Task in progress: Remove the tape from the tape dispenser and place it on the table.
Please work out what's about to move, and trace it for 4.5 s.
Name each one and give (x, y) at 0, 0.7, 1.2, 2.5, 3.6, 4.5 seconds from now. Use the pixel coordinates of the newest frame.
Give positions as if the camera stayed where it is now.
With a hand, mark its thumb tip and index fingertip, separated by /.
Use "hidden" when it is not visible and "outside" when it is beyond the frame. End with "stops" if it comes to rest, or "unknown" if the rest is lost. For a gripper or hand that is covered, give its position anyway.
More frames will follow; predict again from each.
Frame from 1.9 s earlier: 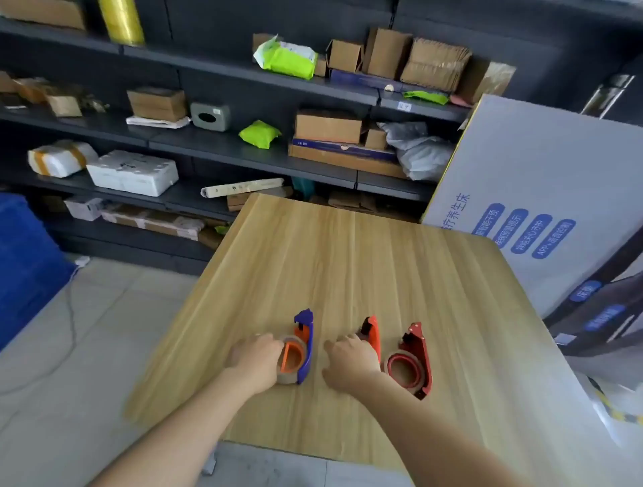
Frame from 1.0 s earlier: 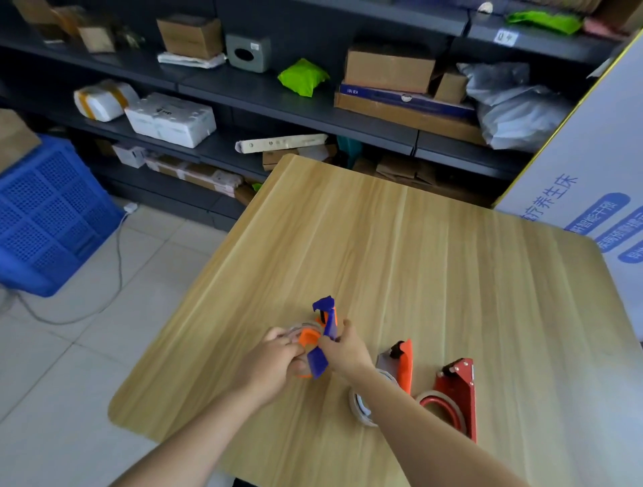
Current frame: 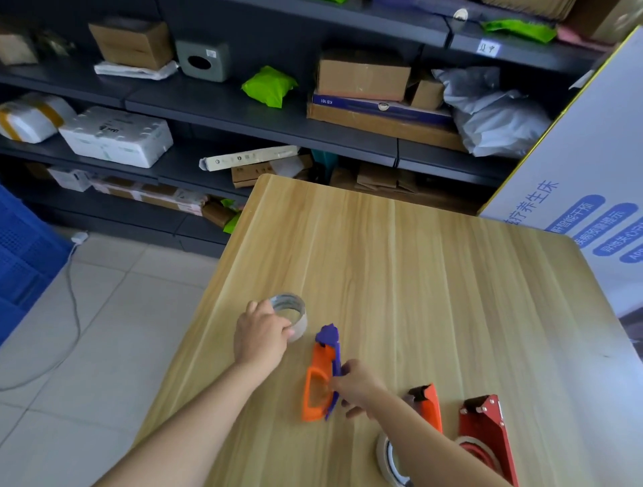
blue and orange tape dispenser: (323, 374) (317, 362) (347, 400) stops
orange and gray tape dispenser: (420, 417) (420, 417) (421, 445) (432, 402) (447, 346) (465, 341)
thin tan tape roll: (287, 315) (300, 279) stops
thin whitish tape roll: (394, 460) (394, 460) (394, 460) (413, 418) (428, 365) (450, 367)
left hand: (292, 322)/(289, 329) (293, 315)/(292, 280) (382, 393)/(383, 361) (433, 443)/(421, 431) (441, 378)/(437, 366) (468, 385)/(468, 381)
right hand: (334, 384)/(335, 380) (321, 372)/(338, 366) (417, 396)/(423, 372) (434, 437)/(437, 423) (453, 374)/(441, 358) (464, 350)/(462, 363)

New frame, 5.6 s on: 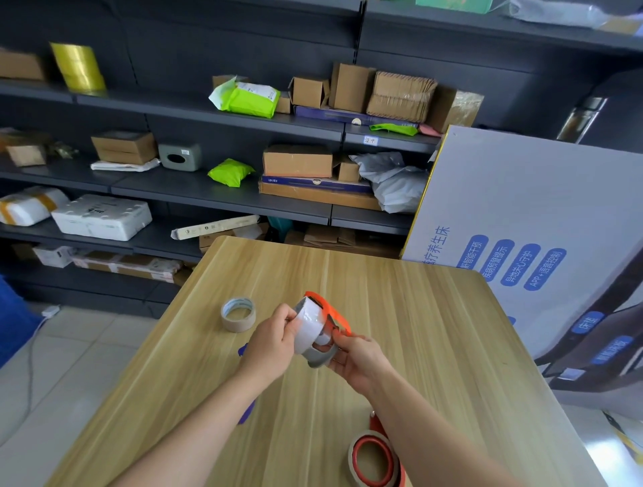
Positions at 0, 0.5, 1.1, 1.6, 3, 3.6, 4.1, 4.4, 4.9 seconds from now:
orange and gray tape dispenser: (327, 329) (335, 328) (324, 391) (315, 410) (293, 409) stops
red tape dispenser: (381, 452) (381, 452) (381, 452) (381, 452) (381, 452) (379, 446) (398, 439) (391, 452) (391, 447)
thin whitish tape roll: (306, 324) (314, 335) (312, 382) (300, 357) (316, 320) stops
thin tape roll with red core: (373, 460) (373, 460) (373, 460) (373, 460) (373, 460) (385, 465) (408, 452) (411, 420) (383, 360)
left hand: (295, 315)/(295, 327) (315, 339)/(308, 346) (310, 383)/(304, 391) (297, 361)/(293, 369) (317, 351)/(315, 343) outside/(373, 426) (402, 471)/(395, 470) (414, 442)/(402, 446) (384, 390)/(376, 385)
right hand: (329, 337)/(324, 336) (339, 313)/(348, 323) (355, 392)/(351, 395) (348, 408)/(345, 407) (328, 415)/(336, 429) (400, 452)/(400, 449) (432, 440)/(430, 452) (436, 439)/(436, 449) (404, 396)/(410, 384)

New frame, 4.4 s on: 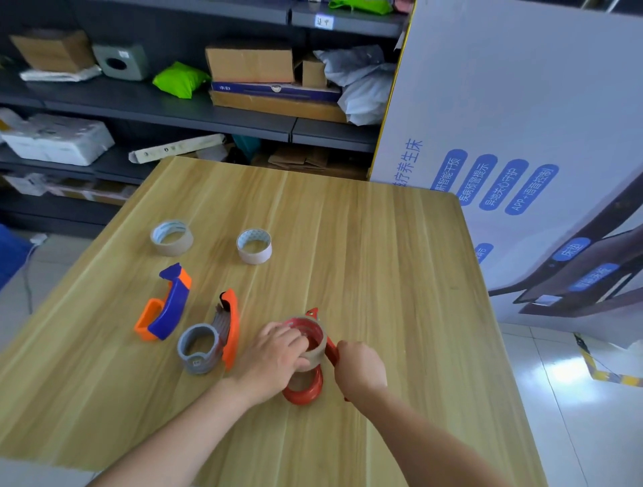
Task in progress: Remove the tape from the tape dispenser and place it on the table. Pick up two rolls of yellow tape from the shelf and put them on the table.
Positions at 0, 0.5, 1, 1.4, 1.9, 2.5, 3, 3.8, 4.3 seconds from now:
thin tape roll with red core: (305, 341) (297, 284) (319, 259) (323, 252) (325, 252) (325, 252) (325, 252) hidden hidden
left hand: (309, 361)/(297, 364) (297, 313)/(286, 308) (301, 267)/(308, 261) (295, 270)/(307, 244) (243, 260)/(249, 247) outside outside outside outside
right hand: (346, 358)/(342, 367) (316, 318)/(330, 307) (327, 271)/(323, 271) (323, 267)/(331, 258) (293, 268)/(302, 255) (102, 319)/(106, 282) outside outside outside

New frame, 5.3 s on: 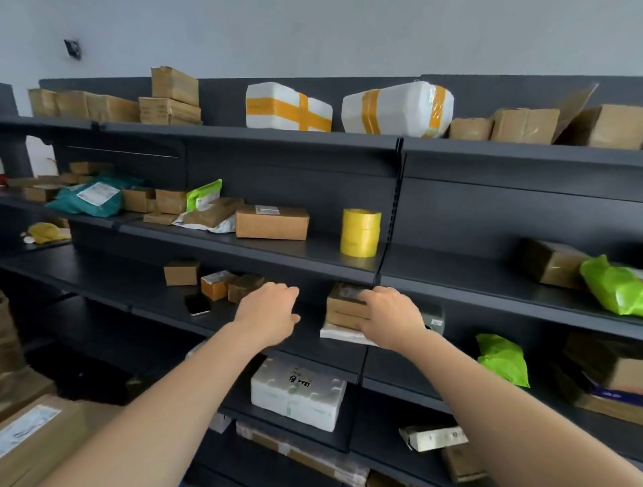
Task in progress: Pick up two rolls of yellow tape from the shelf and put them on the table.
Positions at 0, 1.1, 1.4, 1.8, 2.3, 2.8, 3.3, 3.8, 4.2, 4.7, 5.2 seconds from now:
yellow tape roll: (362, 218) (362, 217) (363, 216) (359, 220) (352, 235) (338, 256) (365, 293) (531, 466) hidden hidden hidden
stack of yellow tape rolls: (360, 241) (359, 243) (359, 242) (358, 236) (353, 226) (344, 230) (379, 260) (572, 401) hidden hidden hidden
left hand: (300, 310)/(297, 288) (349, 200)/(347, 221) (348, 206)/(345, 218) (346, 213)/(352, 213) (334, 214)/(343, 215) (320, 221)/(335, 223) (347, 249)/(372, 251) (495, 361)/(544, 369) outside unknown
right hand: (356, 317)/(360, 296) (374, 207)/(376, 226) (377, 210)/(371, 220) (376, 207)/(374, 213) (369, 215)/(367, 213) (353, 230)/(365, 232) (385, 267)/(405, 267) (622, 451)/outside unknown

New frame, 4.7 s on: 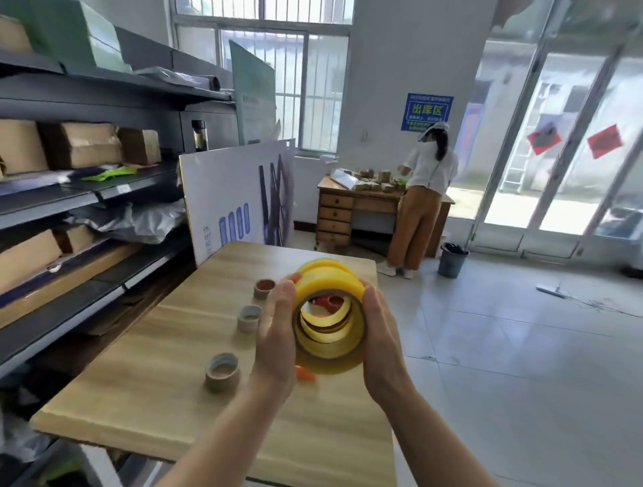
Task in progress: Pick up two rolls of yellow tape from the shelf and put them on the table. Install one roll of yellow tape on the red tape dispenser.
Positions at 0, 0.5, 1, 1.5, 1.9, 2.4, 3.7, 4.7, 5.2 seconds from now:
yellow tape roll: (329, 326) (424, 286) (434, 267) (387, 243) (348, 239) (318, 250) (308, 243) (329, 238) (329, 229)
stack of yellow tape rolls: (328, 278) (424, 253) (434, 246) (391, 242) (355, 241) (328, 256) stops
left hand: (290, 279)/(303, 271) (402, 252)/(397, 252) (408, 244)/(410, 246) (369, 231)/(376, 237) (333, 229)/(341, 233) (307, 240)/(310, 252) (310, 247)/(303, 244) (316, 237)/(316, 225) (315, 228)/(315, 219)
right hand: (363, 281)/(342, 275) (449, 254)/(430, 254) (450, 239)/(432, 246) (395, 226)/(388, 230) (353, 222)/(345, 232) (319, 238)/(316, 250) (313, 242)/(305, 235) (324, 227)/(330, 236) (337, 221)/(328, 227)

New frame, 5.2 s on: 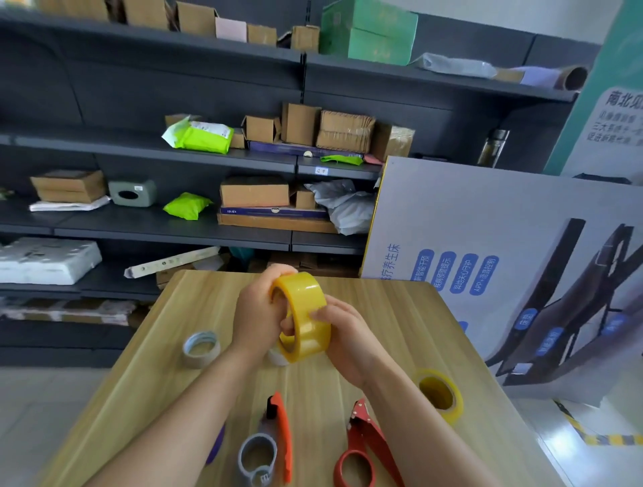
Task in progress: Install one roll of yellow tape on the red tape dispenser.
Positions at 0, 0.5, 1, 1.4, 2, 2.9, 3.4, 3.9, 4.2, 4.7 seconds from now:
yellow tape roll: (300, 316) (307, 305) (308, 306) (313, 306) (316, 307) (316, 313) (319, 310) (316, 309) (319, 307) (317, 322)
left hand: (291, 297)/(302, 284) (305, 280)/(310, 272) (297, 286)/(304, 277) (301, 277)/(308, 262) (303, 281)/(319, 258) (316, 297)/(311, 285) (306, 291)/(304, 287) (294, 290)/(298, 300) (299, 290)/(299, 296) (292, 290)/(295, 299)
right hand: (305, 314)/(287, 309) (310, 307)/(292, 294) (316, 307)/(295, 305) (320, 304)/(300, 306) (321, 294)/(303, 302) (312, 313)/(306, 317) (313, 316)/(313, 319) stops

